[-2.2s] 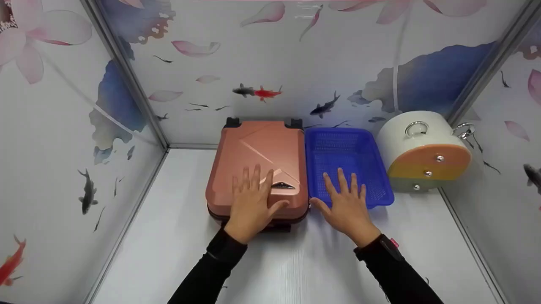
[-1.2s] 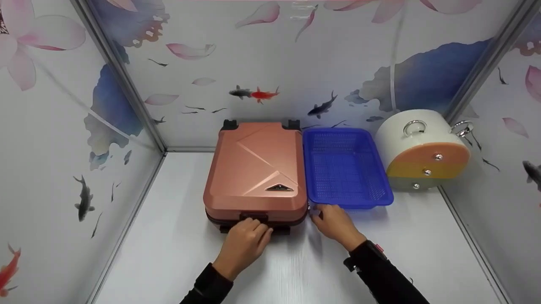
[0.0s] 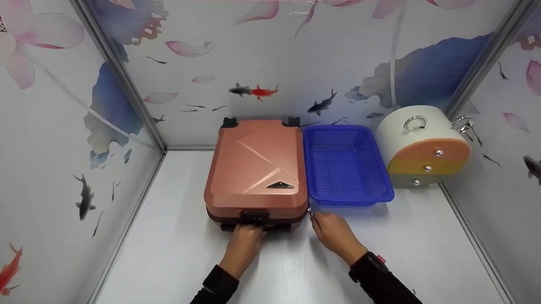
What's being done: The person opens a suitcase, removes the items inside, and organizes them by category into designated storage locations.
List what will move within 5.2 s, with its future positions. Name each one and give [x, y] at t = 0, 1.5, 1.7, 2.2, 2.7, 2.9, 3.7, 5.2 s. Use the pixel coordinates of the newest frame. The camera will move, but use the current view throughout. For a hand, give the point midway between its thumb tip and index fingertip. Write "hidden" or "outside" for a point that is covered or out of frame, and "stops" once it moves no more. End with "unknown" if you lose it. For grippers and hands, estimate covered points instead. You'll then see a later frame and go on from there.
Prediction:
left hand: [268, 231] [270, 234] [271, 232] [280, 230] [281, 230] [280, 230] [243, 231] [209, 196]
right hand: [317, 222] [296, 210] [288, 193] [280, 194] unknown

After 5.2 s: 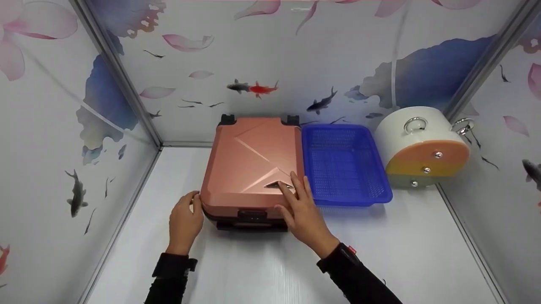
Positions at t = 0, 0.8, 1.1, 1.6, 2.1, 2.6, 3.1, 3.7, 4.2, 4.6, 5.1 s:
rose-gold hard-shell suitcase: [254, 171] [250, 175] [249, 177] [244, 178] [238, 181] [236, 181] [233, 178] [231, 173] stops
left hand: [205, 195] [229, 198] [224, 192] [226, 190] [217, 187] [212, 181] [212, 179] [195, 173] [209, 193] [272, 228] [268, 228]
right hand: [283, 193] [296, 187] [295, 188] [290, 190] [276, 200] [265, 201] [254, 207] [266, 196] [270, 188] stops

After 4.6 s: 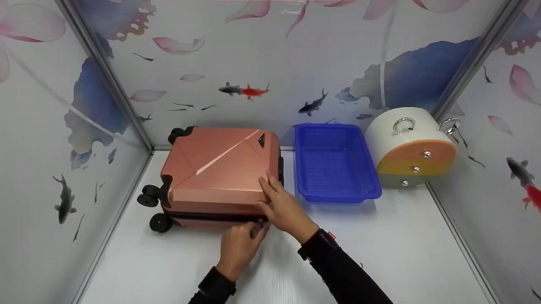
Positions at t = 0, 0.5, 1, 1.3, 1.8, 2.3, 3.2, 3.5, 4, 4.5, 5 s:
left hand: [265, 229] [261, 230] [216, 225] [181, 222] [163, 215] [178, 184] [191, 177] [199, 182] [196, 182] [193, 176] [196, 185]
right hand: [262, 190] [262, 190] [262, 190] [262, 190] [262, 190] [260, 193] [250, 194] [254, 191] [240, 193] [235, 198] [255, 187]

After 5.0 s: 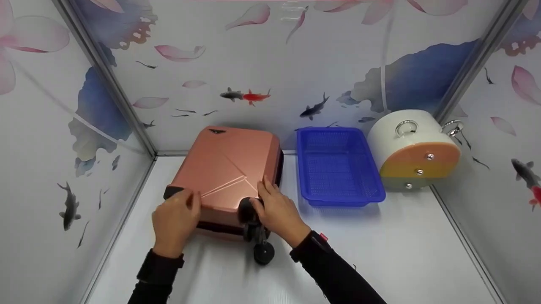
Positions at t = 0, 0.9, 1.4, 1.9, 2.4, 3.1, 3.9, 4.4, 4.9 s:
left hand: [198, 191] [196, 192] [198, 196] [199, 198] [199, 198] [199, 198] [214, 211] [235, 240] [226, 240]
right hand: [257, 192] [268, 189] [284, 217] [283, 230] [274, 239] [233, 239] [253, 192] [248, 198] [249, 198]

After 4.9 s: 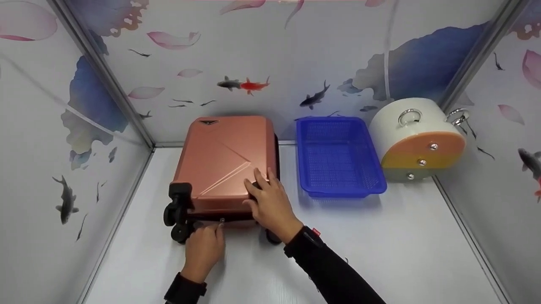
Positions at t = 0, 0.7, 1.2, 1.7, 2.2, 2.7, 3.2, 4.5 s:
rose-gold hard-shell suitcase: [227, 169] [227, 170] [227, 170] [226, 170] [227, 170] [233, 170] [243, 169] [244, 165]
left hand: [225, 232] [189, 226] [183, 216] [176, 217] [177, 187] [194, 191] [205, 187] [240, 190]
right hand: [248, 190] [248, 191] [255, 188] [263, 182] [280, 183] [283, 189] [294, 186] [296, 195]

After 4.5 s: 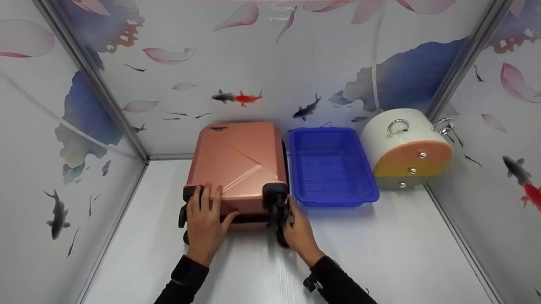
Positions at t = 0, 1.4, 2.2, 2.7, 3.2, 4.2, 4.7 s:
rose-gold hard-shell suitcase: [238, 176] [230, 169] [195, 168] [188, 181] [194, 184] stops
left hand: [234, 201] [219, 194] [148, 188] [148, 207] [153, 219] [249, 224] [249, 224]
right hand: [290, 205] [278, 202] [274, 220] [276, 220] [276, 221] [292, 207] [316, 200]

